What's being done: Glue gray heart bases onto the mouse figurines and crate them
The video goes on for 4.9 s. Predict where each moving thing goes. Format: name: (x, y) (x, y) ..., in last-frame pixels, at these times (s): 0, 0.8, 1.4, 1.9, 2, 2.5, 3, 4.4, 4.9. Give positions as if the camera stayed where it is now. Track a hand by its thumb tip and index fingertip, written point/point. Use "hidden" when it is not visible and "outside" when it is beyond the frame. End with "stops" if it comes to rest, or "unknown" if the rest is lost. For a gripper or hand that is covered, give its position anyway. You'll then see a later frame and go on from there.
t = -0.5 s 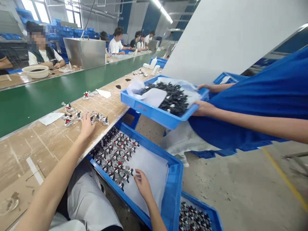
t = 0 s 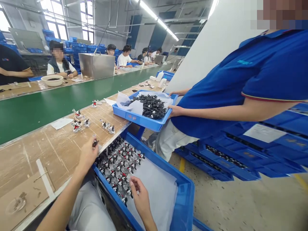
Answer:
mouse figurine with gray base: (95, 142) (134, 174) (148, 177) (139, 179) (138, 179) (137, 178) (140, 175) stops
mouse figurine with gray base: (77, 126) (77, 126) (77, 126) (76, 124) (75, 124) (74, 124) (86, 134) (144, 173) (143, 174)
left hand: (97, 145)/(98, 139) (125, 181)/(131, 172) (82, 127)/(80, 122) (77, 128)/(75, 121) (77, 128)/(75, 121) (77, 127)/(73, 121) (90, 137)/(86, 126) (104, 126)/(103, 121) (101, 126)/(100, 124)
right hand: (130, 181)/(129, 178) (134, 176)/(131, 170) (147, 178)/(146, 177) (137, 178)/(137, 175) (137, 178)/(137, 175) (138, 179)/(136, 175) (142, 171)/(141, 166) (142, 173)/(143, 171) (141, 173)/(141, 172)

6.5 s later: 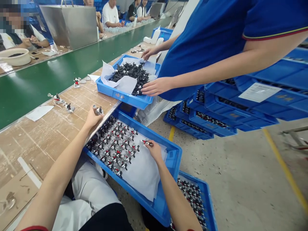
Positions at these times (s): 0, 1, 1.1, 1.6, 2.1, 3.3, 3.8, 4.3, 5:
mouse figurine with gray base: (148, 143) (137, 148) stops
mouse figurine with gray base: (98, 110) (91, 121) (97, 124) (123, 146) (150, 136) (141, 141) stops
mouse figurine with gray base: (69, 108) (69, 108) (69, 108) (69, 108) (69, 108) (70, 115) (102, 146) (140, 165) (130, 178)
left hand: (103, 115)/(98, 106) (95, 124)/(95, 123) (97, 127)/(97, 127) (118, 148)/(124, 147) unknown
right hand: (144, 142)/(146, 142) (140, 144)/(138, 139) (141, 143)/(138, 137) (125, 150)/(124, 142) (149, 137)/(150, 135) (144, 137)/(143, 134) (100, 149)/(102, 143) (138, 168)/(136, 162) (130, 182)/(127, 177)

